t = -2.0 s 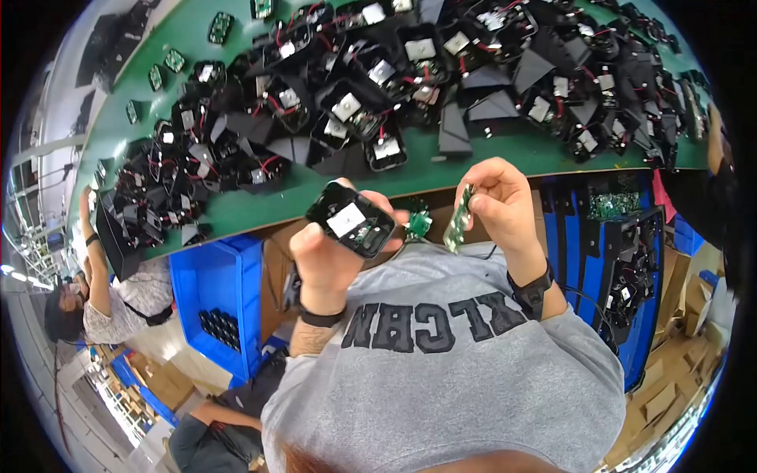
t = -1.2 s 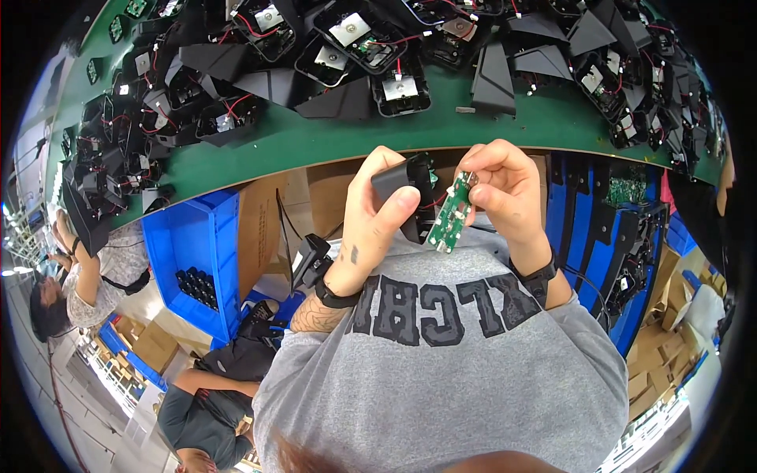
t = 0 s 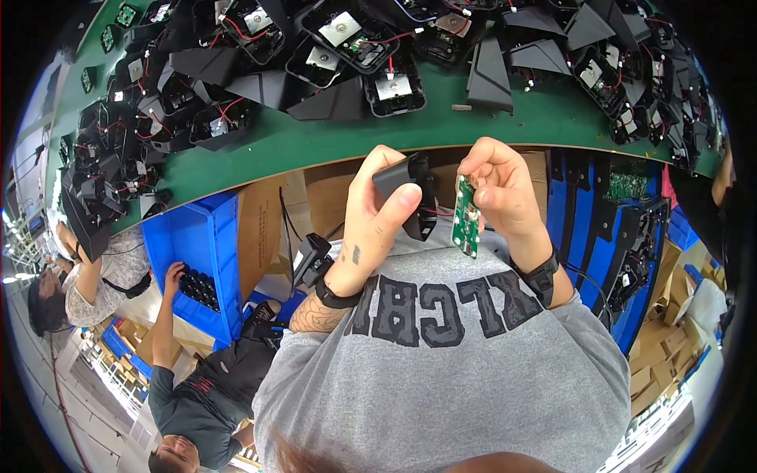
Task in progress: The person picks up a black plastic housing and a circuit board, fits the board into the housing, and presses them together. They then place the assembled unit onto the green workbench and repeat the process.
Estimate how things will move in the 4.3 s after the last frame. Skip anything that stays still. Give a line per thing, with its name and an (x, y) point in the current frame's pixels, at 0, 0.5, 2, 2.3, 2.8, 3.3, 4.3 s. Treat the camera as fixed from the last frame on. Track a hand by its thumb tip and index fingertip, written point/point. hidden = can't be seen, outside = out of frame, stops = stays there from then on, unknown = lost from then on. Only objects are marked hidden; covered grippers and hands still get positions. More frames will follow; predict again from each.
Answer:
black plastic housing: (406, 192) (404, 190) (416, 175) (410, 178) (421, 190) (424, 194) (429, 199)
green circuit board: (466, 216) (455, 204) (435, 169) (435, 168) (447, 168) (450, 164) hidden
left hand: (421, 189)/(410, 176) (419, 189)/(410, 172) (441, 189)/(415, 134) (435, 195)/(415, 140) (438, 201)/(439, 150) (426, 210)/(442, 161) (426, 210)/(445, 172)
right hand: (473, 195)/(459, 168) (473, 186)/(458, 168) (458, 177)/(457, 160) (463, 177)/(462, 157) (457, 205)/(455, 187) stops

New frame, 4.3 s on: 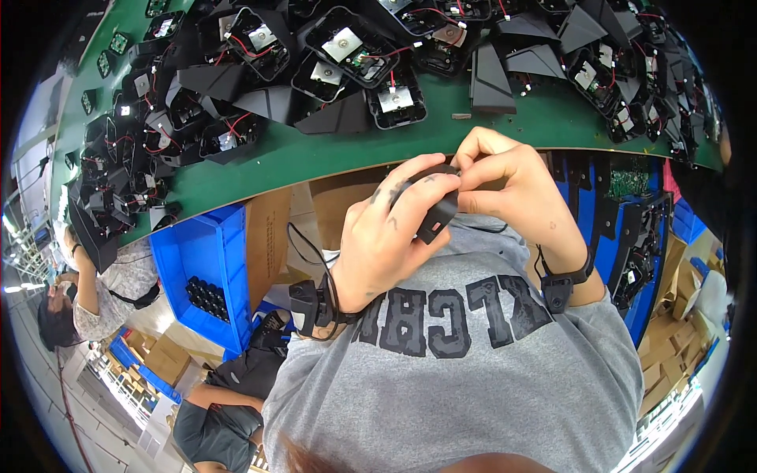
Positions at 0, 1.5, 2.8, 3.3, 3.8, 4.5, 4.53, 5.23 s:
black plastic housing: (434, 206) (433, 186) (432, 190) (441, 187) (451, 187) (448, 192) (448, 190) (441, 213)
green circuit board: hidden (443, 188) (437, 192) (441, 188) (450, 190) (448, 193) (448, 192) (440, 212)
left hand: (431, 217)/(449, 180) (449, 204)/(434, 136) (430, 220)/(438, 142) (445, 200)/(444, 147) (450, 215)/(445, 137) (449, 215)/(444, 142) (449, 214)/(445, 142) (424, 227)/(437, 163)
right hand: (458, 212)/(458, 198) (471, 195)/(476, 181) (461, 209)/(464, 191) (472, 192)/(473, 150) (461, 187)/(452, 141) (456, 190)/(451, 148) (457, 189)/(452, 148) (452, 220)/(445, 168)

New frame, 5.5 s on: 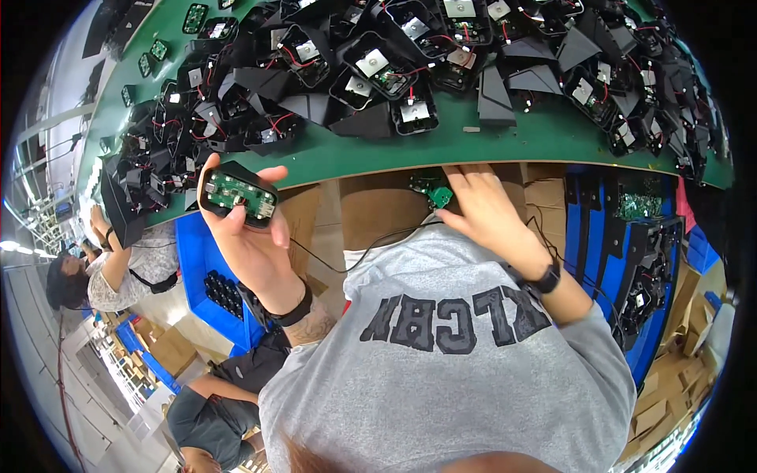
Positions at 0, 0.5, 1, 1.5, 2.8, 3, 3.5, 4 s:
black plastic housing: (239, 196) (229, 203) (168, 53) outside stops
green circuit board: (240, 196) (230, 203) (168, 53) outside stops
bunch of green circuit boards: (433, 192) (420, 191) (450, 199) (497, 213) (535, 125) (537, 123) (543, 114) (543, 114)
green circuit board: hidden hidden hidden hidden (507, 154) (483, 142) (465, 129) (530, 92)
left hand: (236, 207)/(219, 154) (223, 216)/(202, 166) (152, 63)/(165, 18) outside (482, 182)/(502, 169) (452, 155)/(455, 140) (431, 128)/(432, 114) outside
right hand: (446, 214)/(444, 163) (434, 204)/(425, 184) (431, 201)/(429, 194) (489, 223)/(483, 192) (515, 141)/(554, 104) (514, 132)/(561, 103) (471, 153)/(473, 113) (542, 120)/(527, 71)

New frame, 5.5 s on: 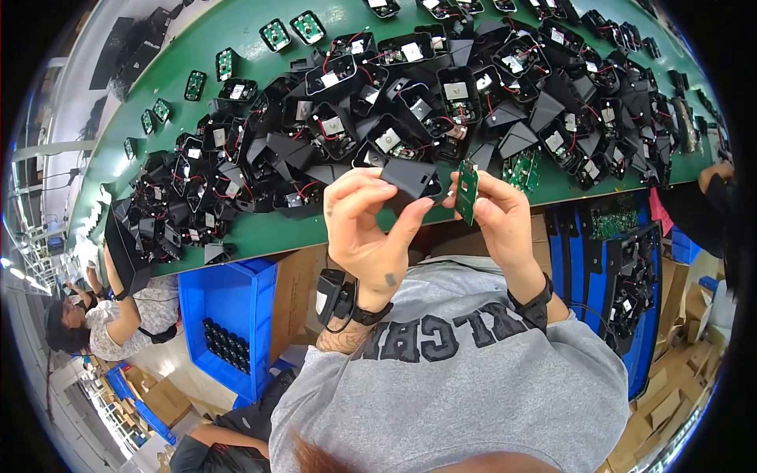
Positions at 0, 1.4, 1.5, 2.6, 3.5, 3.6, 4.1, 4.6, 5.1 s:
green circuit board: (467, 192) (446, 208) (445, 206) (440, 218) (442, 196) (443, 194) (440, 189) (447, 187) (456, 207)
black plastic housing: (409, 180) (398, 169) (396, 169) (426, 207) (420, 204) (417, 207) (409, 221) (415, 228) (418, 242)
left hand: (425, 204)/(385, 186) (397, 180)/(370, 181) (398, 181)/(369, 181) (401, 185)/(419, 165) (446, 221)/(429, 170) (444, 219)/(424, 168) (435, 210)/(407, 184) (439, 208)/(424, 200) (442, 227)/(440, 229)
right hand: (475, 202)/(454, 175) (455, 224)/(445, 192) (451, 227)/(445, 193) (462, 224)/(459, 206) (440, 208)/(440, 195) (437, 212)/(439, 202) (445, 210)/(441, 206) (452, 197)/(438, 207) (447, 213)/(451, 207)

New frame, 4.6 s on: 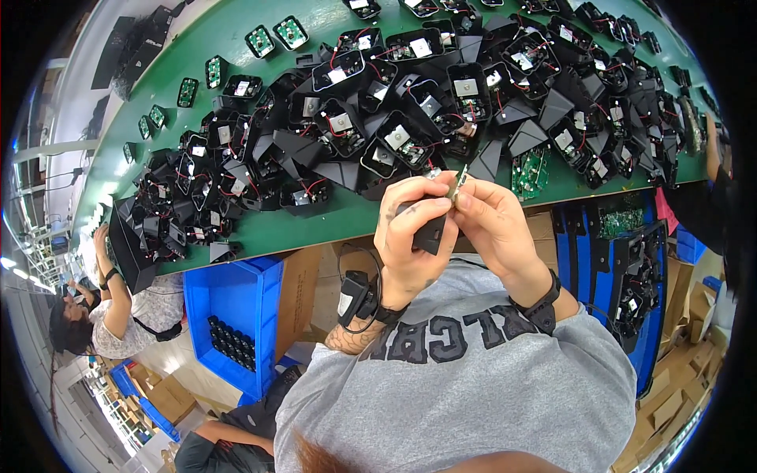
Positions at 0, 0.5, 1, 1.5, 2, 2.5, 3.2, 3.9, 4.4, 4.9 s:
green circuit board: (458, 186) (467, 205) (453, 192) (454, 205) (447, 200) (453, 212) (312, 21) (303, 26) stops
black plastic housing: (426, 227) (429, 241) (426, 199) (437, 199) (446, 200) (453, 210) (312, 22) (303, 27) stops
black plastic housing: (362, 6) (362, 6) (362, 6) (362, 6) (362, 6) (362, 6) (339, 10) (328, 12) (355, 235) (460, 228)
left hand: (450, 207)/(436, 199) (453, 226)/(453, 228) (445, 213)/(419, 164) (446, 203)/(445, 157) (463, 222)/(440, 150) (470, 229)/(438, 150) (386, 195)/(334, 135) (323, 231)/(328, 210) (356, 258)/(354, 175) (463, 256)/(449, 197)
right hand: (463, 195)/(449, 206) (458, 212)/(462, 205) (461, 237)/(453, 181) (463, 231)/(454, 198) (462, 224)/(459, 162) (453, 214)/(439, 164) (304, 24)/(295, 6) (349, 30)/(321, 4) (407, 257)/(378, 226) (478, 248)/(485, 233)

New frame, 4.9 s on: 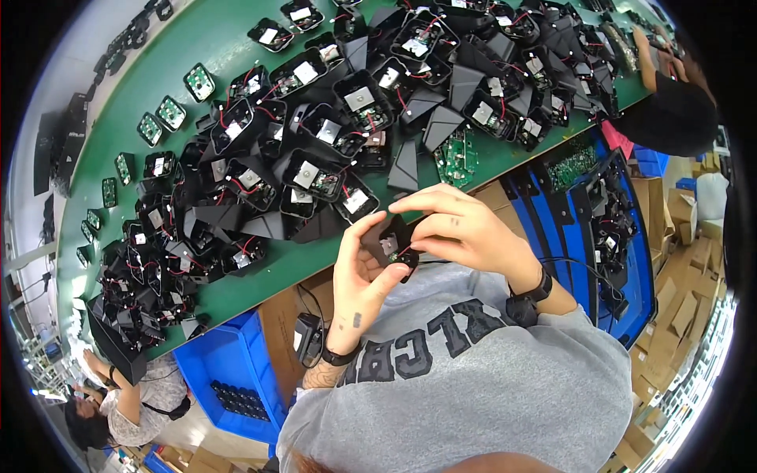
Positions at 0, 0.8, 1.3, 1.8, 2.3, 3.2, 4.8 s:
black plastic housing: (392, 245) (374, 236) (382, 244) (384, 234) (359, 231) (360, 233) (380, 239)
green circuit board: hidden (475, 180) (434, 233) (409, 232) (391, 215) (393, 216) (410, 214)
left hand: (408, 267)/(377, 213) (368, 239)/(363, 202) (377, 238)/(382, 209) (412, 251)/(380, 196) (401, 238)/(347, 194) (398, 240)/(341, 195) (387, 250)/(364, 213)
right hand: (421, 254)/(422, 238) (499, 161)/(491, 151) (432, 196)/(427, 191) (409, 218)/(404, 199) (414, 228)/(413, 226) (409, 229)/(407, 222) (397, 239)/(398, 209)

